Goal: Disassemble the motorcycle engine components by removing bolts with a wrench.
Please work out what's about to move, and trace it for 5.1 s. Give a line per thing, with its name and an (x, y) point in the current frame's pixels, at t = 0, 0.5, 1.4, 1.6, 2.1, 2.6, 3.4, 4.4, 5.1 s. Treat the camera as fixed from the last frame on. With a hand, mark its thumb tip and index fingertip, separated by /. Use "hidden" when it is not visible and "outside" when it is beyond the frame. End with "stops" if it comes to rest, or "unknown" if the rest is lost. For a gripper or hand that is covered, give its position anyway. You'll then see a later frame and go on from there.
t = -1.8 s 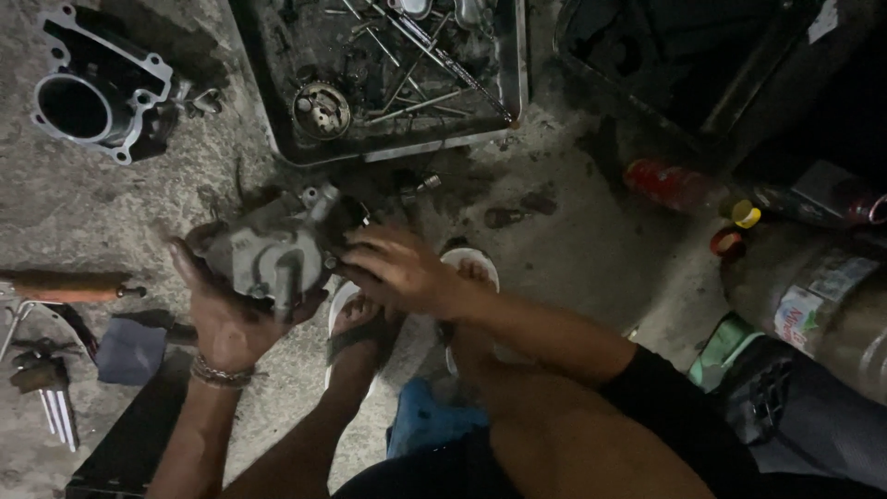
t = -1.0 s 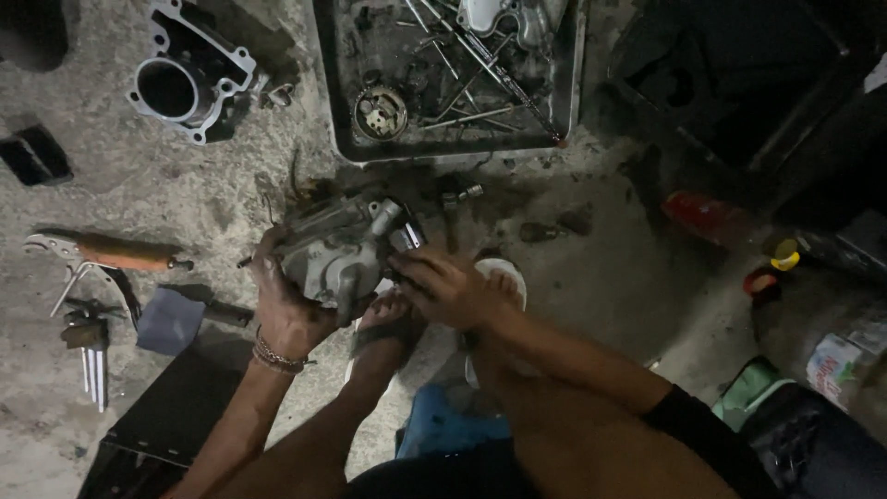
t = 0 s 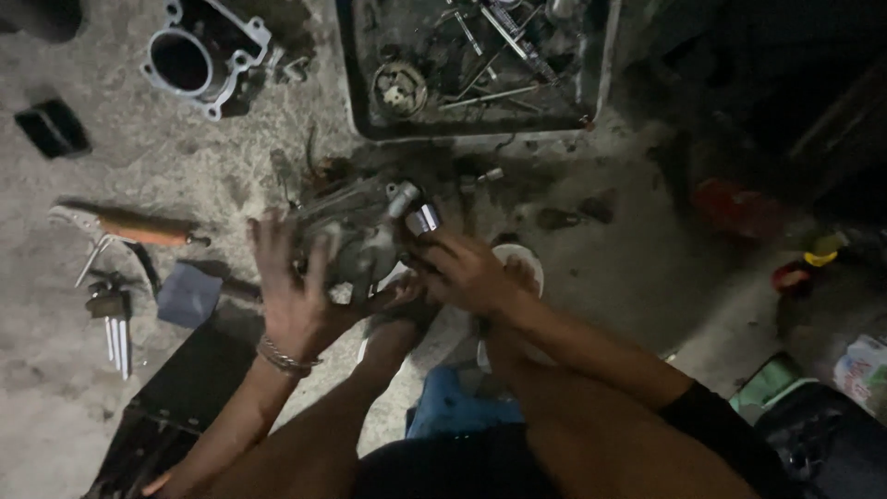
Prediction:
grey metal cylinder head: (353, 233) (355, 237) (349, 219) (333, 197) (336, 186) (340, 190) (354, 225) stops
large chrome socket: (427, 218) (427, 218) (427, 218) (427, 218) (427, 218) (427, 218) hidden (425, 224) (471, 156)
black and yellow screwdriver: hidden hidden hidden hidden hidden hidden hidden (443, 243) (458, 192)
left hand: (398, 292)/(322, 230) (365, 269)/(343, 215) (371, 262)/(345, 196) (364, 239)/(335, 162) (369, 224)/(337, 140) (336, 221)/(340, 138) (395, 277)/(350, 194) (377, 269)/(339, 217) (365, 263)/(330, 220)
right hand: (412, 266)/(420, 260) (410, 264)/(413, 253) (408, 261)/(414, 234) (398, 232)/(408, 212) (403, 217)/(405, 195) (397, 218)/(403, 201) (415, 263)/(414, 240) (456, 239)/(455, 211) (503, 145)/(505, 135)

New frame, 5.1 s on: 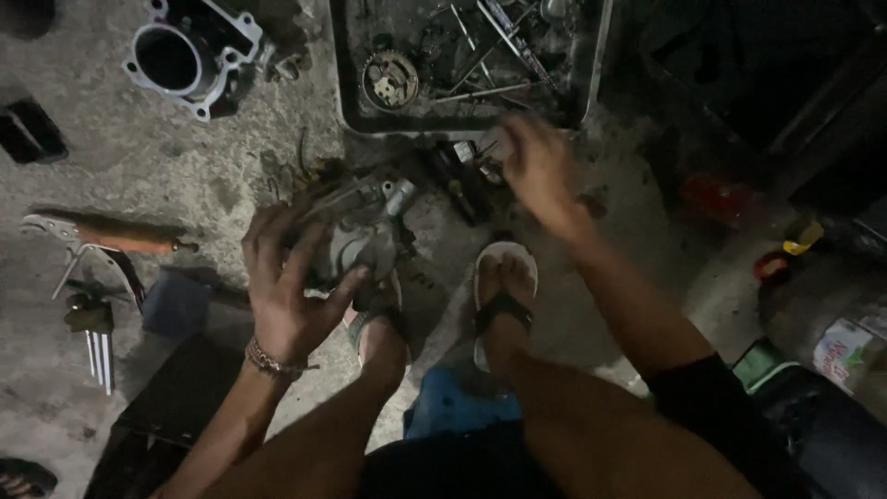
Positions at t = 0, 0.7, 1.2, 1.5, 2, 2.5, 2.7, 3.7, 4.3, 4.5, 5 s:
long metal ring wrench: (521, 53) hidden hidden hidden hidden (534, 30) (573, 9) (468, 240) (467, 222) (474, 238) (477, 240)
left hand: (365, 262)/(329, 219) (291, 250)/(256, 211) (125, 227)/(124, 231) (178, 224)/(149, 208) (295, 247)/(269, 221) (408, 255)/(391, 221) (406, 258)/(405, 251) (398, 269)/(358, 211) (405, 268)/(360, 221) (399, 266)/(363, 223) (398, 267)/(359, 231)
right hand: (497, 138)/(499, 129) (546, 82)/(552, 55) (542, 89)/(545, 81) (521, 105)/(517, 76) (486, 84)/(462, 66) (527, 44)/(535, 21) (584, 32)/outside (435, 255)/(438, 244) (420, 246)/(421, 241) (428, 254)/(431, 245) (443, 257)/(429, 255)

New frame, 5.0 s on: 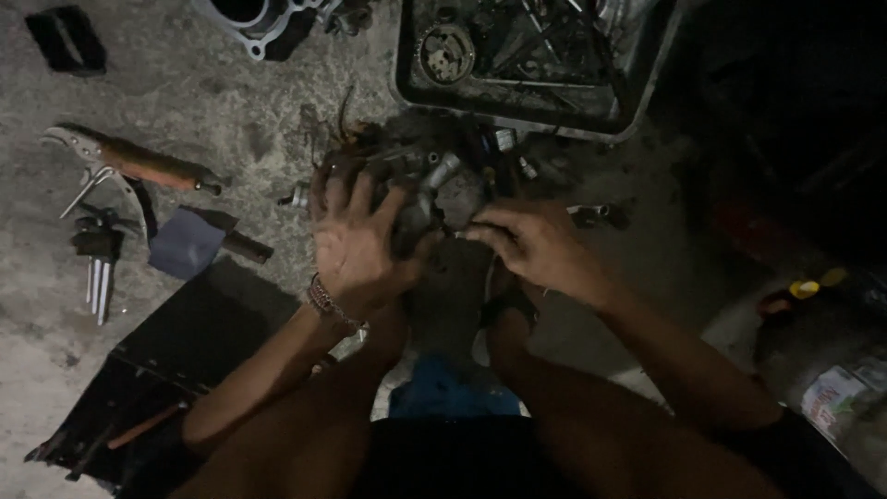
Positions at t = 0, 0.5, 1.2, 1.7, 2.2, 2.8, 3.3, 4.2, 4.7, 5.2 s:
long metal ring wrench: (527, 223) (559, 207) (522, 191) (503, 279) (522, 203) (492, 253) (518, 215) (503, 271) (520, 219) (482, 250)
left hand: (436, 240)/(405, 197) (426, 258)/(401, 180) (449, 262)/(405, 180) (445, 242)/(412, 166) (442, 236)/(415, 169) (443, 240)/(416, 164) (444, 239)/(415, 166) (445, 233)/(435, 186) (467, 260)/(437, 187) (454, 237)/(426, 162)
right hand: (485, 237)/(469, 233) (517, 210)/(515, 201) (476, 229)/(467, 231) (471, 250)/(467, 245) (474, 227)/(468, 228) (466, 233)/(460, 217) (463, 233)/(456, 225) (462, 254)/(475, 233) (493, 232)/(497, 228) (463, 218)/(468, 235)

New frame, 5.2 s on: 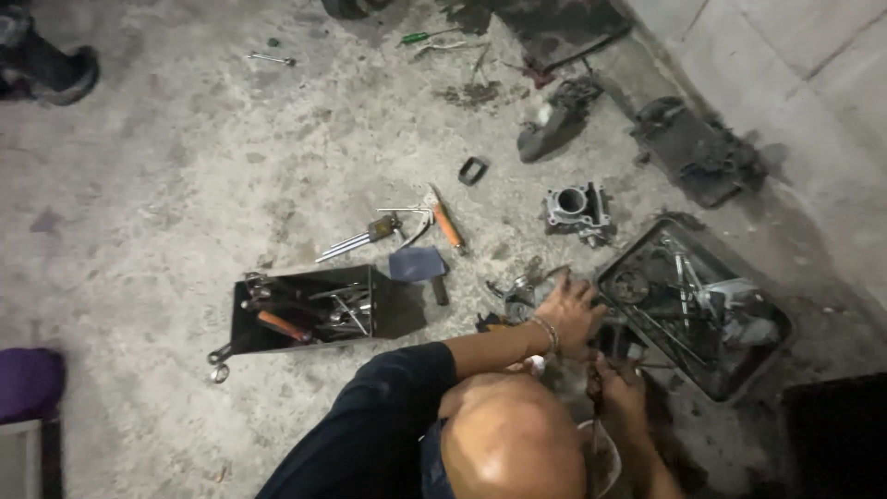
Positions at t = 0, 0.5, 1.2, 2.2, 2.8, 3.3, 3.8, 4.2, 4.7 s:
grey metal cylinder head: (557, 305) (539, 310) (547, 326) (563, 314) (567, 305) stops
long metal ring wrench: (599, 384) (607, 375) (597, 403) (650, 354) (618, 392) (630, 382) (643, 352) (649, 336) (593, 412)
left hand: (594, 359)/(603, 310) (577, 345)/(588, 314) (588, 358)/(592, 325) (591, 353)/(595, 317) (596, 360)/(599, 313) (598, 339)/(608, 304) (602, 362)/(600, 309) (602, 361)/(602, 309) (598, 349)/(599, 310)
right hand: (600, 355)/(594, 369) (590, 362)/(593, 350) (590, 376)/(594, 371) (613, 355)/(610, 355) (601, 353)/(603, 362) (620, 362)/(612, 370) (610, 355)/(609, 357) (609, 353)/(612, 355) (600, 368)/(582, 373)

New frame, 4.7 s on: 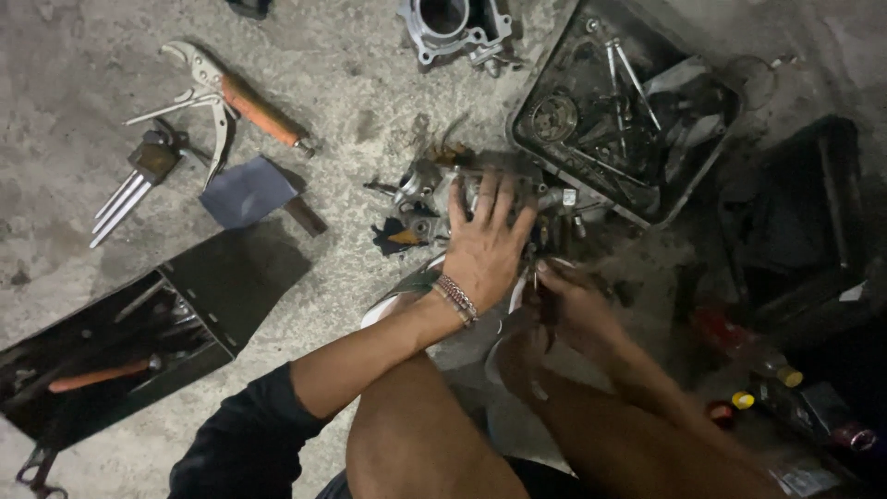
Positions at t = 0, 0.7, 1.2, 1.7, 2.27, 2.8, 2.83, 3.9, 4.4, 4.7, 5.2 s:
long metal ring wrench: (541, 322) (591, 242) (548, 313) (600, 288) (601, 234) (541, 323) (544, 323) (594, 249) (598, 244) (542, 314) (585, 274)
left hand: (536, 254)/(530, 206) (541, 267)/(533, 205) (530, 266)/(529, 207) (539, 246)/(550, 239) (540, 255)/(548, 244) (530, 254)/(544, 236) (530, 253)/(544, 235) (547, 257)/(552, 248) (546, 260)/(552, 244) (539, 258)/(544, 238) (543, 266)/(545, 244)
right hand: (541, 270)/(521, 275) (551, 261)/(546, 254) (528, 281)/(537, 277) (573, 282)/(563, 282) (571, 245)/(568, 235) (531, 301)/(531, 287) (538, 296)/(537, 282) (550, 261)/(549, 251) (558, 255)/(558, 261) (539, 283)/(531, 269) (549, 267)/(547, 265)

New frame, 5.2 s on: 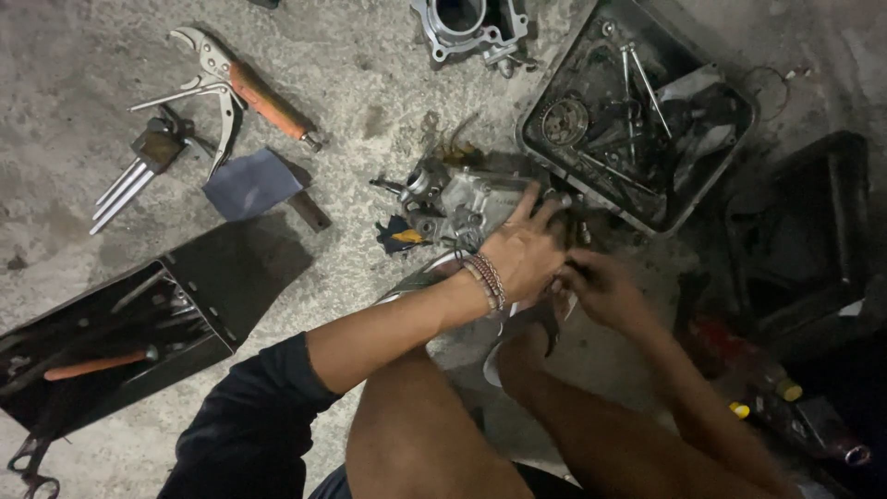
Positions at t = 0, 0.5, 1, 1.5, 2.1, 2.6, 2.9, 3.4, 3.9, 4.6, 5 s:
long metal ring wrench: (593, 280) (604, 248) (551, 328) (606, 259) (595, 265) (585, 299) (608, 263) (592, 273) (587, 287) (587, 282) (569, 313)
left hand: (550, 271)/(553, 248) (556, 266)/(554, 246) (547, 260)/(554, 242) (521, 203)/(518, 163) (528, 203)/(514, 181) stops
right hand: (556, 271)/(555, 269) (559, 259)/(557, 259) (560, 292)/(553, 294) (560, 264)/(562, 257) (552, 263)/(551, 259) (566, 266)/(559, 284) (559, 264)/(554, 264) (554, 265)/(552, 269) (557, 270)/(553, 275) (550, 263)/(549, 264) (551, 285)/(548, 274)

